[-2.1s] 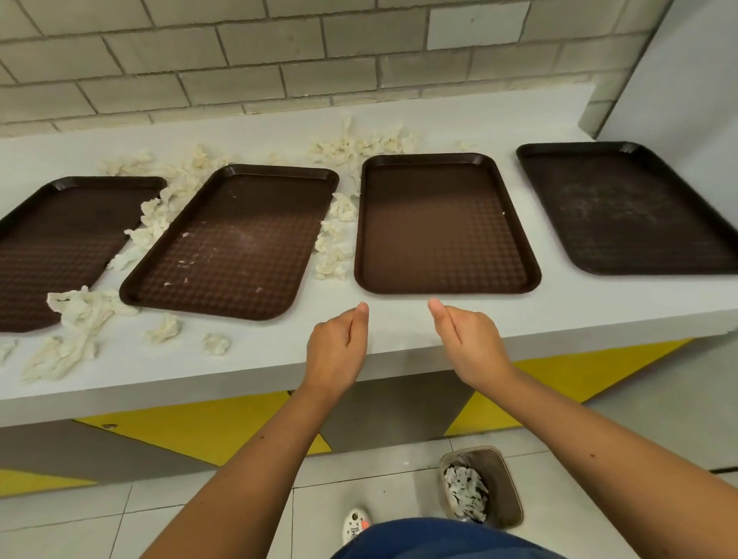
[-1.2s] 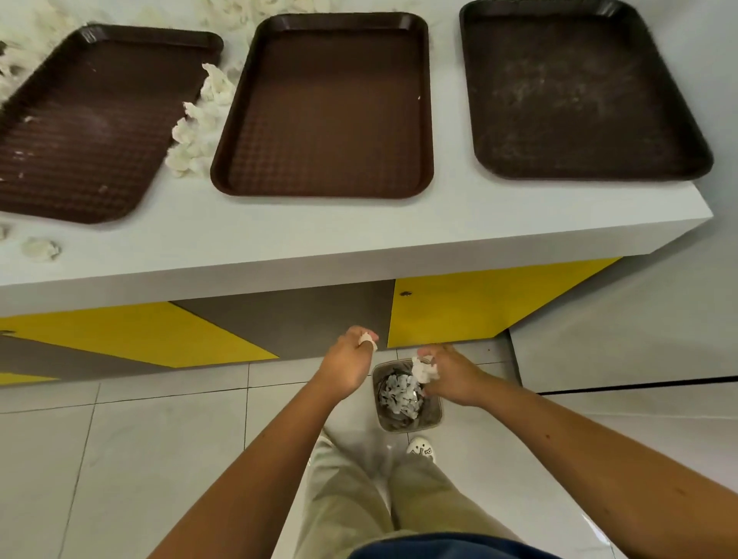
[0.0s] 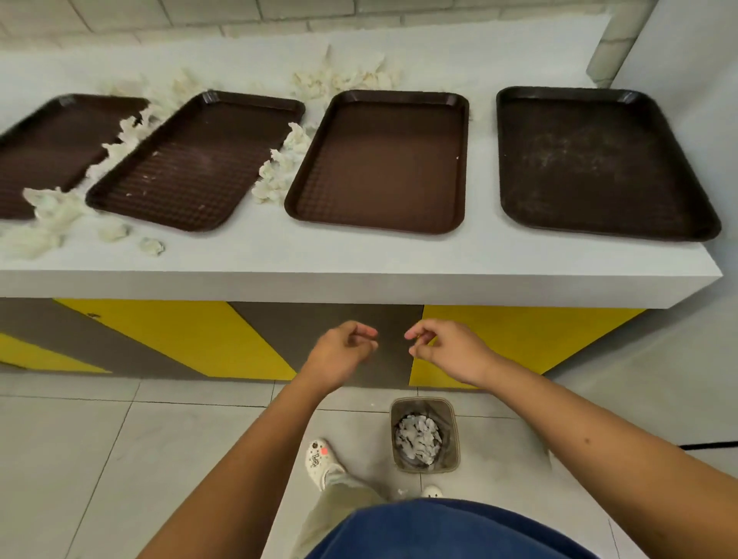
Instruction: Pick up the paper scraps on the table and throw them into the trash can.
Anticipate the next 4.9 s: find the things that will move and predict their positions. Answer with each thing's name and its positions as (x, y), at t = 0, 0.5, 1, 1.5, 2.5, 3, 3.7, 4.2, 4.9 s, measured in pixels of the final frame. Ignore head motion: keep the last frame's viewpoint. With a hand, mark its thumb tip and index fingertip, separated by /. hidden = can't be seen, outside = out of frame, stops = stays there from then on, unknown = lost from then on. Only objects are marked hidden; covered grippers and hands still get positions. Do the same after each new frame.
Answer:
crumpled white paper scrap: (269, 191) (269, 191) (266, 193) (278, 180) (295, 168) hidden hidden hidden hidden
white paper scrap: hidden hidden hidden (242, 205) (238, 178) hidden hidden hidden hidden
left hand: (370, 346)/(377, 337) (243, 239)/(251, 234) (221, 188)/(229, 183) (237, 187)/(252, 169) (253, 167)/(243, 180) (293, 190)/(290, 221) (393, 328)/(406, 344) (408, 374)/(413, 371) (424, 361)/(432, 362)
right hand: (411, 349)/(406, 340) (305, 226)/(299, 218) (263, 197)/(274, 178) (269, 181)/(278, 185) (284, 158)/(287, 165) (368, 181)/(357, 204) (447, 378)/(445, 372) (459, 404)/(459, 387) (475, 374)/(470, 365)

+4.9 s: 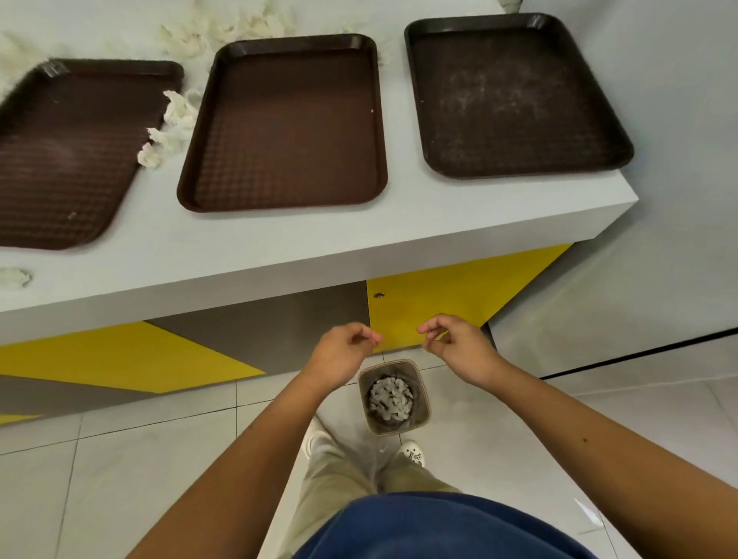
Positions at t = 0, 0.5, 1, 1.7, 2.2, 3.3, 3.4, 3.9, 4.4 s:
small crumpled paper scrap: (149, 156) (149, 156) (149, 156) (129, 137) (113, 122) hidden hidden (352, 354) (384, 376)
small white paper scrap: (165, 138) (165, 138) (165, 138) (165, 138) (172, 118) hidden hidden (405, 390) hidden
left hand: (372, 341)/(381, 340) (294, 271)/(302, 268) (136, 158)/(133, 141) (143, 158)/(150, 143) (118, 119)/(113, 121) (310, 230)/(298, 275) (332, 267)/(320, 309) (349, 344)/(362, 347) (385, 363)/(379, 366)
right hand: (426, 342)/(420, 333) (341, 253)/(330, 248) (215, 152)/(202, 143) (165, 132)/(161, 117) (163, 121)/(180, 129) (356, 255)/(363, 283) (373, 286)/(377, 307) (403, 376)/(406, 356) (436, 354)/(434, 347)

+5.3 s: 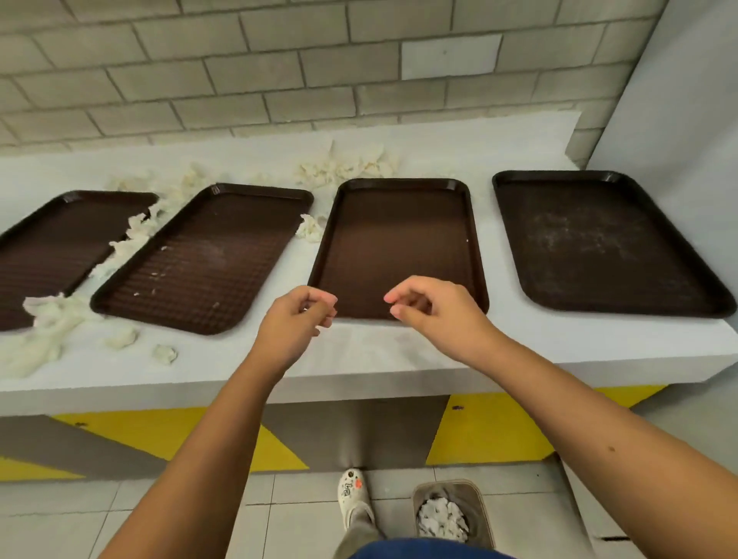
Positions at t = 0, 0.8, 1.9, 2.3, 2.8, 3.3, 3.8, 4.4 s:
twisted white paper scrap: (310, 228) (310, 228) (320, 205) (322, 212) (336, 222) (422, 302) (449, 421) (476, 540)
small crumpled paper scrap: hidden hidden (318, 234) (294, 213) (292, 211) (362, 276) (429, 394) (437, 466)
left hand: (327, 301)/(336, 305) (278, 232)/(283, 232) (318, 229)/(316, 225) (288, 193)/(294, 215) (304, 197)/(307, 217) (360, 249)/(357, 289) (420, 366)/(419, 412) (445, 469)/(443, 471)
right hand: (395, 309)/(386, 302) (307, 239)/(313, 225) (332, 200)/(326, 213) (323, 196)/(326, 203) (336, 184)/(339, 216) (419, 243)/(419, 296) (488, 407)/(484, 416) (506, 485)/(500, 479)

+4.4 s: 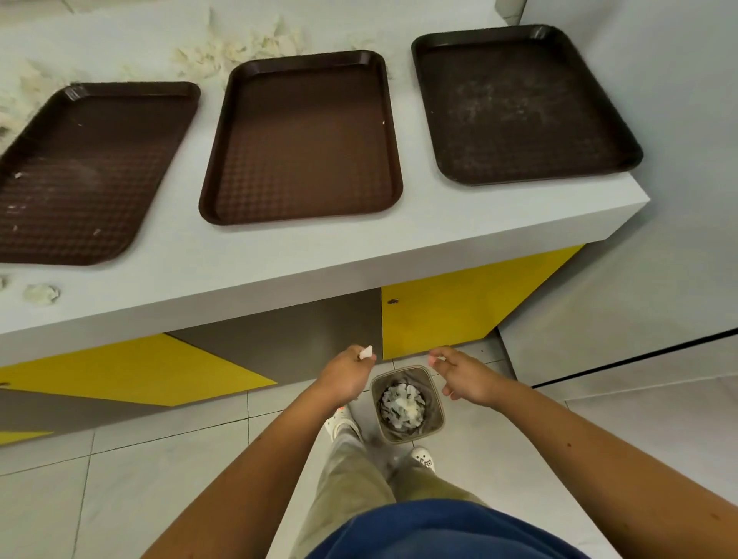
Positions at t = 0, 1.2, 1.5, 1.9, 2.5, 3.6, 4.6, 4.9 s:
white paper scrap: (291, 43) (291, 43) (291, 43) (291, 43) (291, 43) (286, 44) (274, 29) (351, 101)
left hand: (372, 354)/(373, 356) (346, 264)/(352, 265) (248, 154)/(255, 154) (169, 71)/(177, 73) (220, 83)/(222, 82) (204, 25)/(205, 42) (228, 37)/(226, 75) (293, 97)/(303, 148)
right hand: (429, 357)/(427, 353) (390, 257)/(376, 259) (312, 137)/(300, 138) (243, 40)/(232, 37) (253, 48)/(245, 48) (285, 47)/(291, 46) (279, 5)/(300, 59) (346, 108)/(347, 125)

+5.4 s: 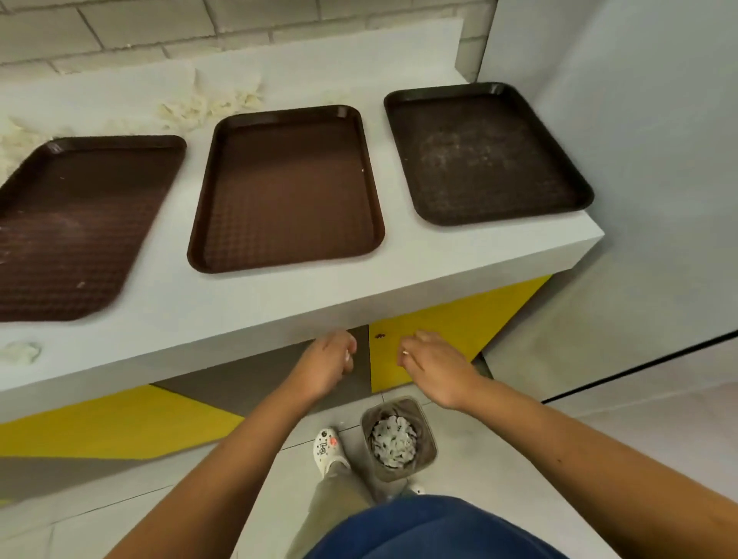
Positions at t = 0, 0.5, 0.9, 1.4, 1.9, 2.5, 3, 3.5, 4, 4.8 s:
white paper strip: (347, 357) (376, 397) (396, 439) hidden hidden hidden hidden hidden hidden hidden
white paper scrap: (405, 353) (400, 435) hidden hidden hidden hidden hidden hidden hidden hidden
tiny white paper scrap: (367, 118) (367, 118) (367, 118) (367, 118) hidden hidden (370, 120) (373, 92) (380, 139) (398, 262)
left hand: (344, 338)/(351, 353) (387, 396)/(387, 391) (398, 405)/(390, 397) (380, 335)/(382, 332) (301, 174)/(303, 174) (285, 103)/(287, 105) (295, 93)/(300, 86) (321, 107)/(315, 107) (287, 50)/(287, 75) (321, 223)/(331, 234)
right hand: (403, 351)/(404, 358) (427, 398)/(424, 373) (443, 384)/(440, 362) (415, 341)/(406, 327) (352, 178)/(343, 180) (365, 116)/(362, 90) (357, 112)/(354, 111) (366, 74)/(366, 87) (347, 47)/(352, 76) (373, 255)/(382, 269)

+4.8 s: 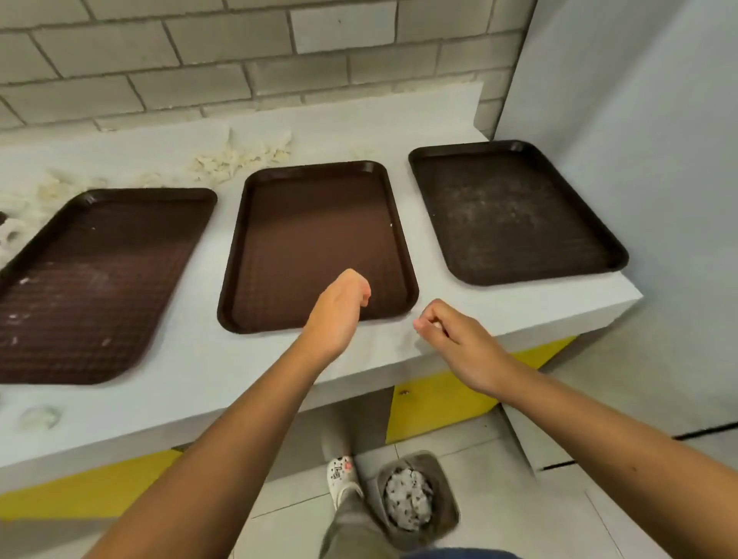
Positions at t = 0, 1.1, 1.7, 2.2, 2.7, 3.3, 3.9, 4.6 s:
thin white paper scrap: (362, 150) (362, 150) (362, 150) (362, 150) (362, 150) (354, 152) (342, 130) (336, 141)
long crumpled paper scrap: (278, 151) (278, 151) (278, 151) (278, 151) (278, 151) (286, 139) (282, 108) (283, 180)
left hand: (360, 287)/(372, 300) (438, 480)/(424, 457) (410, 335)/(411, 336) (310, 178)/(311, 178) (276, 169)/(277, 170) (283, 148)/(283, 129) (276, 101)/(279, 94) (273, 150)/(288, 157)
right hand: (415, 322)/(424, 336) (483, 458)/(476, 452) (439, 342)/(432, 337) (365, 175)/(361, 166) (346, 147)/(357, 133) (348, 152)/(353, 150) (347, 118)/(346, 130) (334, 140)/(327, 159)

